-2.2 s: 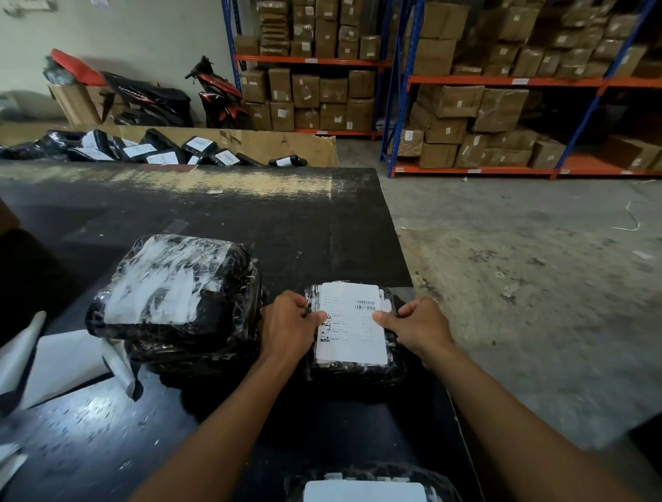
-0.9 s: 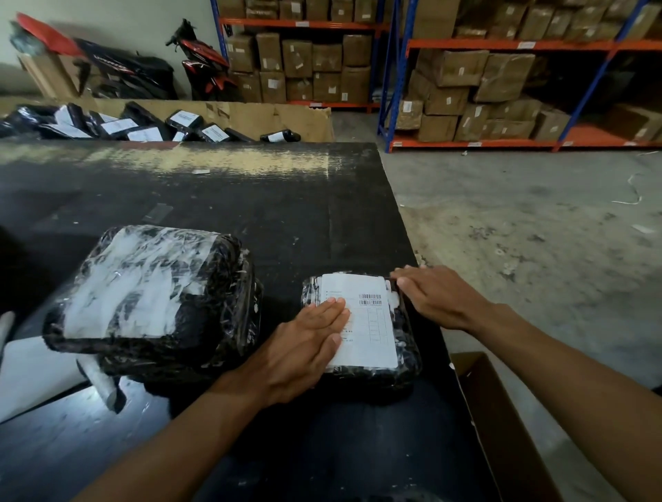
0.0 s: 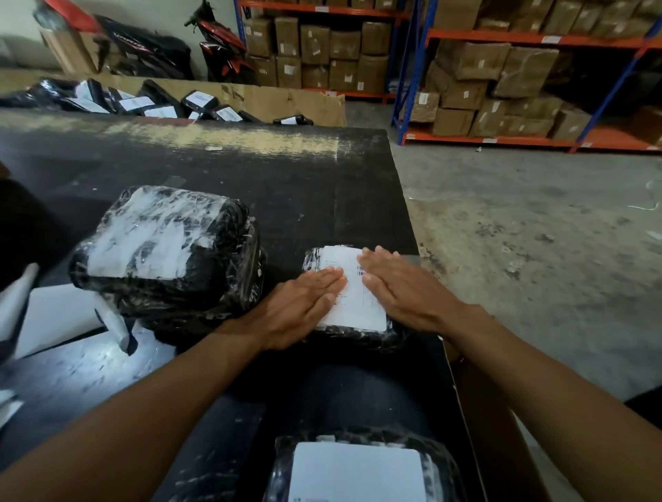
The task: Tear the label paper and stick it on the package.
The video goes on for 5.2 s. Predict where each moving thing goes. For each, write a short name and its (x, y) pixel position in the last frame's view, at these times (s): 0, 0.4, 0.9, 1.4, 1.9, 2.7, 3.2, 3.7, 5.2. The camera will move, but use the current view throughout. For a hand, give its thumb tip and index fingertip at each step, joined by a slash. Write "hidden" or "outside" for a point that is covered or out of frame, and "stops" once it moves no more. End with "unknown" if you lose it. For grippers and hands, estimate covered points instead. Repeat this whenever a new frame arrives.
left hand: (332, 292)/(344, 271) (333, 296)/(345, 274) (335, 293)/(345, 272) (337, 292)/(344, 268) (337, 290)/(344, 267) (285, 375)/(300, 343) (321, 352)/(329, 321) (329, 300)/(329, 269) (319, 272)/(313, 274)
right hand: (367, 275)/(361, 251) (359, 291)/(353, 263) (384, 312)/(371, 283) (399, 359)/(390, 319) (407, 324)/(397, 286) (382, 316)/(367, 282) (381, 317)/(367, 282) (380, 315)/(366, 282) (379, 316)/(363, 286)

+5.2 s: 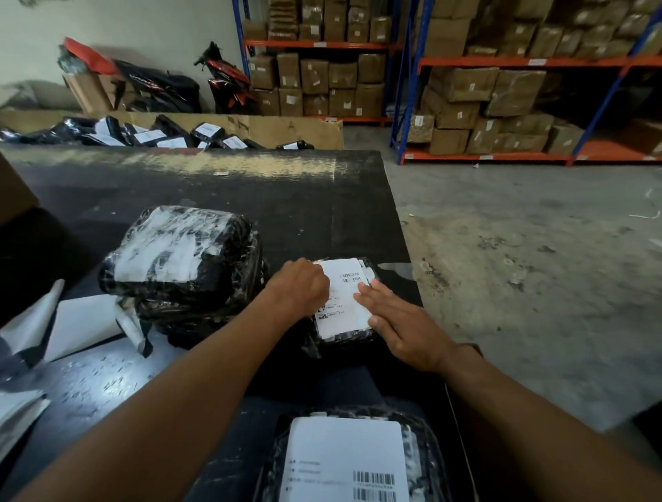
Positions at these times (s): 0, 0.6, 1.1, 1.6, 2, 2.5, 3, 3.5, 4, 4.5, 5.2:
black plastic-wrapped package with white label: (344, 303) (344, 299) (347, 300) (351, 272) (356, 257) (362, 320) (371, 421) (360, 426) (442, 441) stops
left hand: (315, 278)/(311, 281) (323, 286)/(304, 268) (320, 291)/(304, 269) (319, 262)/(300, 240) (324, 248)/(315, 221) (305, 343)/(269, 295) outside/(281, 427) outside/(301, 465) outside outside outside
right hand: (370, 315)/(356, 290) (361, 295)/(365, 279) (358, 286)/(372, 280) (370, 272)/(386, 252) (386, 261)/(390, 242) (398, 375)/(399, 364) outside outside (225, 496)/(276, 433) outside outside

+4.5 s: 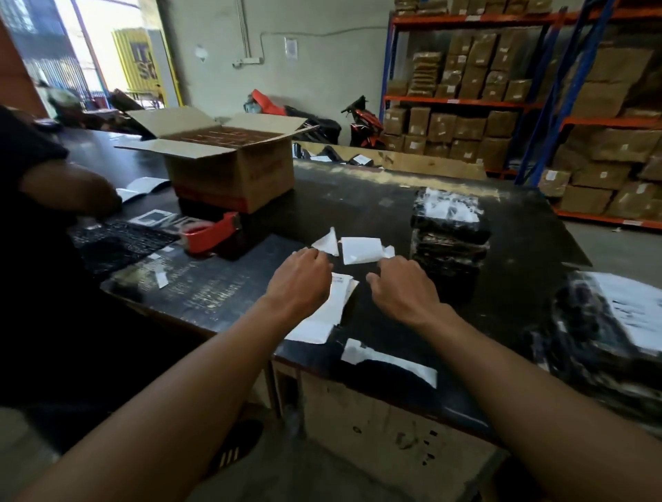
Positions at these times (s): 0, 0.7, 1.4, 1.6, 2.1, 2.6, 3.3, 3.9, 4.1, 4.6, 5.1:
white shipping label with barcodes: (333, 295) (323, 294) (342, 265) (384, 254) (472, 258) (468, 258) (472, 266) (467, 268) (457, 283) (428, 280) (404, 285)
left hand: (332, 258)/(326, 258) (311, 298)/(305, 291) (324, 244)/(320, 234) (357, 246)/(350, 236) (435, 274)/(436, 277) (430, 285)/(433, 286) (430, 286)/(436, 291) (429, 287)/(434, 293) (433, 285)/(439, 288) (440, 284)/(446, 288) (414, 285)/(420, 285)
right hand: (370, 270)/(381, 275) (331, 299)/(336, 302) (357, 257)/(362, 247) (386, 256)/(401, 264) (462, 269)/(467, 266) (459, 267)/(466, 265) (461, 275)/(467, 274) (456, 276)/(462, 275) (452, 282)/(457, 284) (443, 277)/(439, 279) (441, 277)/(433, 280)

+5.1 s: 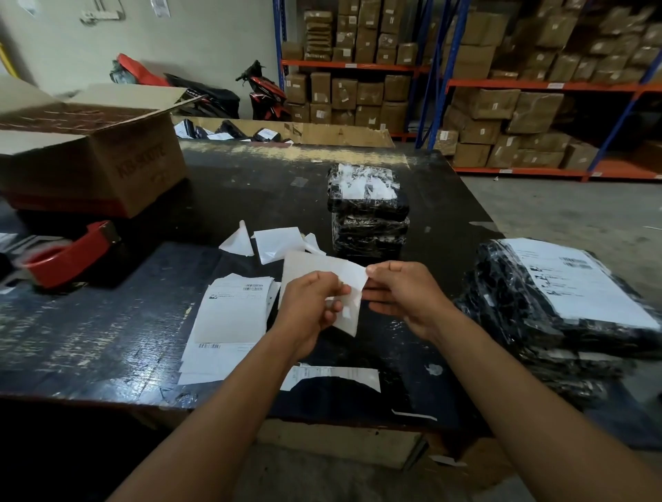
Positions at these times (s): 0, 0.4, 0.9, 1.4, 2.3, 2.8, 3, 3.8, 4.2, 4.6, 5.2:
white shipping label with barcodes: (329, 285) (320, 266) (290, 264) (273, 277) (282, 195) (270, 201) (281, 193) (350, 182) (371, 159) (371, 160) (367, 176)
white label backing paper: hidden hidden hidden (185, 266) (246, 248) (253, 253) stops
left hand: (340, 284)/(346, 284) (324, 265)/(326, 272) (253, 262)/(257, 265) (152, 263)/(157, 262) (238, 244)/(229, 252) (266, 180)/(266, 194) (271, 196)/(266, 191) (336, 167)/(325, 151) (346, 154)/(346, 154) (348, 154)/(333, 152) (342, 169)/(328, 160)
right hand: (366, 269)/(359, 275) (356, 271)/(343, 272) (341, 265)/(328, 266) (320, 267)/(303, 267) (318, 180)/(306, 180) (276, 193)/(272, 191) (286, 224)/(279, 218) (376, 171)/(373, 178) (395, 152)/(392, 156) (388, 161)/(402, 154) (384, 170)/(406, 160)

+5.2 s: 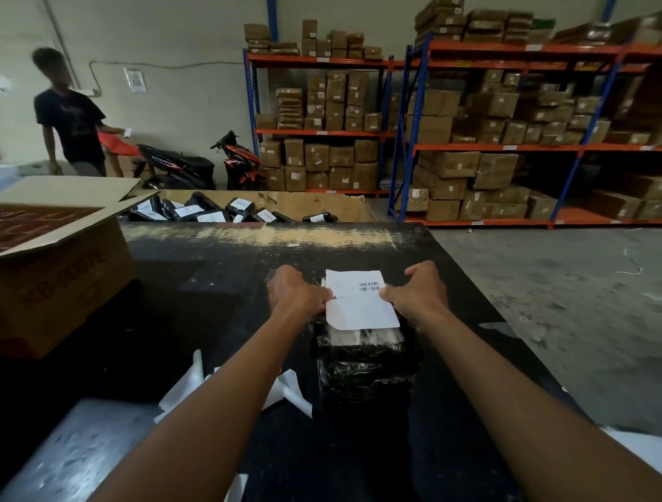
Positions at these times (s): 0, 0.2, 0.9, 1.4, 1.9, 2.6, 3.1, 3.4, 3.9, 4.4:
left hand: (327, 291)/(308, 287) (332, 291)/(309, 284) (331, 295)/(302, 294) (332, 293)/(338, 282) (321, 313)/(338, 292) stops
right hand: (381, 290)/(406, 273) (382, 292)/(407, 273) (379, 296)/(407, 298) (386, 293)/(396, 298) (371, 273)/(359, 263) (378, 265)/(368, 278) (369, 279)/(359, 264) (407, 291)/(394, 277) (390, 306)/(377, 283) (377, 357)/(367, 303)

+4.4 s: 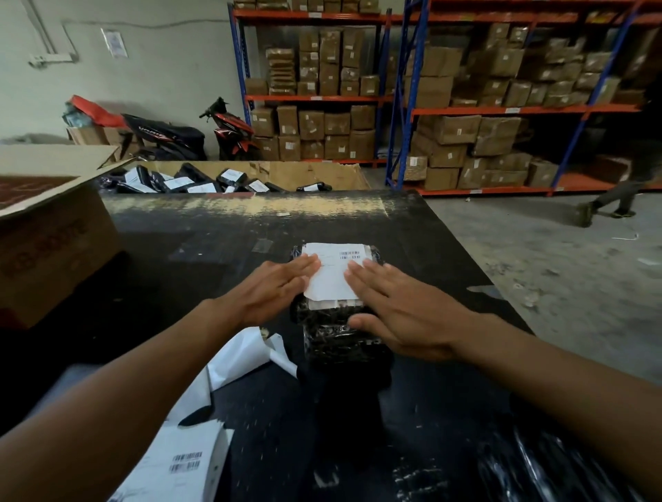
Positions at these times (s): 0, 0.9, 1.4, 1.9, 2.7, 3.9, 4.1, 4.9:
left hand: (305, 275)/(318, 256) (304, 277)/(316, 257) (333, 305)/(342, 257) (322, 331)/(336, 289) (303, 290)/(318, 258) (331, 247)/(343, 239) (306, 240)/(317, 235) (301, 243)/(300, 264)
right hand: (354, 317)/(347, 265) (360, 287)/(353, 252) (354, 301)/(350, 265) (355, 304)/(348, 266) (354, 304)/(349, 265) (354, 303)/(348, 266) (354, 305)/(349, 267) (352, 296)/(349, 266)

